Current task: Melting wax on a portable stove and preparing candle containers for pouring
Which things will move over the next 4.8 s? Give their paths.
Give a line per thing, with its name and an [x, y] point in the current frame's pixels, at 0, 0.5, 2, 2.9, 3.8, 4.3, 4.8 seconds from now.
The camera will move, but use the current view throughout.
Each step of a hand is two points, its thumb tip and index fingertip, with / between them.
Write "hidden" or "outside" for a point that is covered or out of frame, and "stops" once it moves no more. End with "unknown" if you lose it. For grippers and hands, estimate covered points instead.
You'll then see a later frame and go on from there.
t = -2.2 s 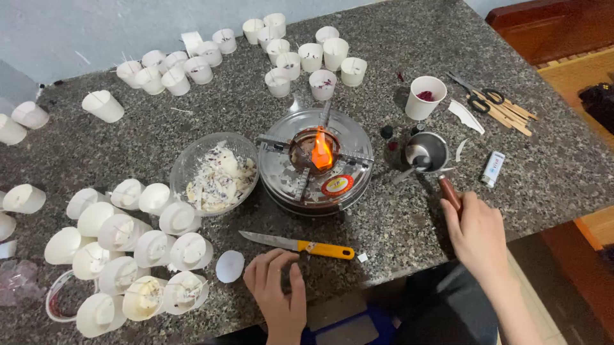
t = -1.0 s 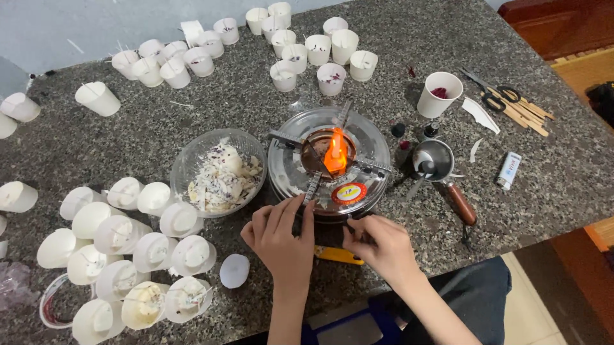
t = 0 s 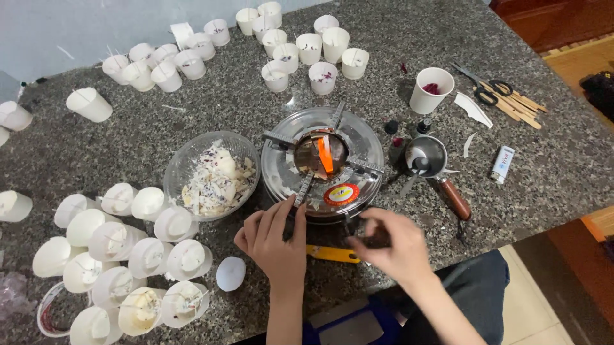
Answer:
small steel pot with wooden handle: [426, 158] [428, 157] [323, 152] [325, 155] stops
metal spoon: [413, 177] [413, 177] [294, 185] [299, 203] [317, 232] [319, 251] [305, 262]
clear plastic bowl of wax flakes: [212, 175] [212, 175] [212, 175] [212, 175] [212, 175] [212, 187] [215, 203]
paper cup with yellowish wax: [141, 311] [141, 311] [141, 311] [141, 311] [141, 311] [141, 311] outside
white paper cup with speckled wax: [184, 303] [184, 303] [184, 303] [184, 303] [184, 303] [184, 303] [132, 334]
white paper cup with wick: [95, 326] [95, 326] [95, 326] [95, 326] [95, 326] [95, 326] outside
left hand: [302, 206]/[292, 197] [293, 212]/[291, 204] [270, 211]/[283, 247] [269, 233]/[287, 260] [240, 234]/[219, 213] [232, 232]/[215, 232] [228, 253]/[187, 237]
right hand: [352, 239]/[361, 217] [444, 197]/[456, 205] [352, 198]/[368, 197] [346, 216]/[374, 200] [338, 270]/[322, 276] [344, 283]/[329, 290] [331, 288]/[316, 294]

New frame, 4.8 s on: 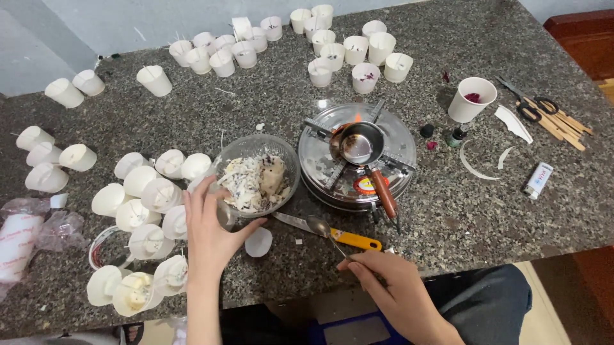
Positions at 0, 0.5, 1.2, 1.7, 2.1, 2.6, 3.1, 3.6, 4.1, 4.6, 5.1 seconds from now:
metal spoon: [331, 241] [327, 241] [278, 198] [260, 191] [264, 179] [274, 190] [267, 197] [269, 194] [281, 172] [380, 140] [387, 129]
left hand: [263, 220]/[231, 198] [297, 216]/[278, 199] [280, 219]/[266, 225] [278, 219]/[265, 227] [282, 217]/[263, 218] [282, 218]/[245, 196] [280, 219]/[245, 196] [286, 224]/[218, 200] [278, 225]/[222, 209] [275, 225]/[225, 209] [284, 222]/[247, 203]
right hand: [355, 263]/[339, 268] [353, 264]/[338, 256] [292, 195]/[286, 190] [262, 193]/[278, 196] [275, 173]/[268, 175] [283, 186]/[277, 190] [283, 187]/[269, 195] [288, 181]/[275, 187] [314, 164]/[294, 164] [415, 131]/[393, 135] [420, 136]/[401, 129]

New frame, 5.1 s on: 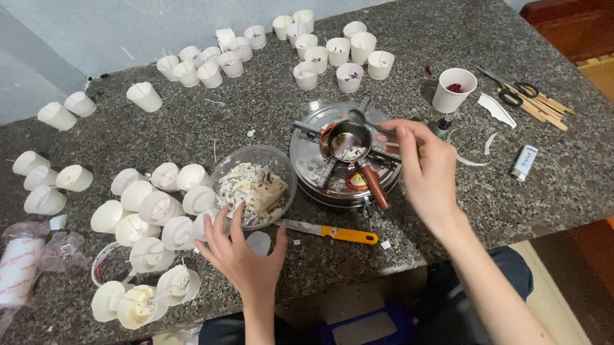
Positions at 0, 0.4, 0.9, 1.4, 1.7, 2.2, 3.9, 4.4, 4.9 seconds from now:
metal spoon: [371, 126] [256, 185] [259, 194] [269, 196] [277, 188] [299, 164] [360, 148] stops
left hand: [280, 224]/[243, 208] [282, 224]/[233, 207] [285, 225]/[234, 204] [289, 227]/[233, 204] [292, 227]/[231, 203] [292, 226]/[229, 206] [259, 234]/[239, 228] stops
right hand: [402, 129]/[384, 124] [265, 189]/[256, 186] [270, 183]/[261, 191] [286, 180]/[271, 188] [294, 177]/[279, 184] [341, 149]/[312, 155] unknown

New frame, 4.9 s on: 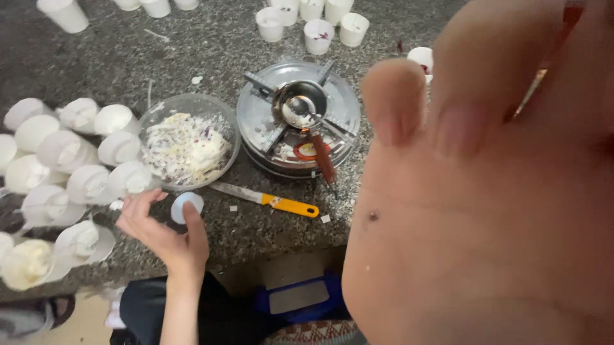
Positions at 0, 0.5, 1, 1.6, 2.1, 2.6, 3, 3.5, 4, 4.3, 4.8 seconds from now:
left hand: [180, 204]/[158, 195] [181, 206]/[159, 198] [185, 201]/[176, 193] [187, 199]/[186, 193] [187, 199]/[185, 193] [189, 197]/[186, 192] [182, 198]/[182, 192] [187, 201]/[186, 196] [336, 167]/[302, 158] [314, 158]/[296, 156] [291, 154]/[275, 158]

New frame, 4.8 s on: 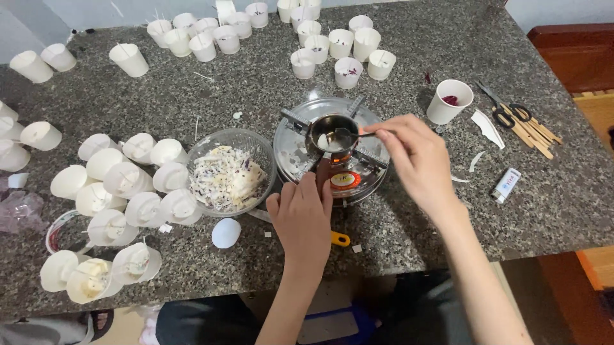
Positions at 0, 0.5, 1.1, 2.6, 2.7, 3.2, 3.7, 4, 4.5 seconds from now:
right hand: [383, 131]/[368, 131] [386, 130]/[373, 132] [380, 138]/[366, 139] [379, 135]/[368, 141] [382, 130]/[369, 135] [391, 118]/[372, 128] [391, 130]/[372, 135] [393, 124]/[373, 134] [384, 133]/[366, 138]

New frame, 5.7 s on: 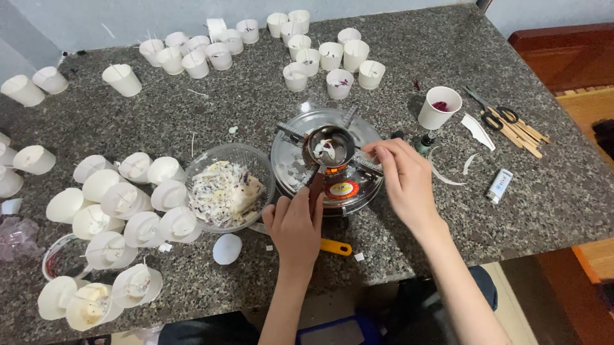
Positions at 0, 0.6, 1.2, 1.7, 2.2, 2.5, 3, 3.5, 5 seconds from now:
metal spoon: [350, 148] [344, 155] [349, 152] [356, 154] [355, 154] [347, 151] [348, 150] [346, 156] [342, 160]
right hand: [384, 146]/[365, 151] [374, 153]/[359, 159] [388, 142]/[368, 153] [394, 138]/[375, 150] [398, 142]/[374, 153] [378, 148]/[361, 157] [388, 142]/[368, 154] [377, 158]/[360, 164] [369, 165]/[356, 174]

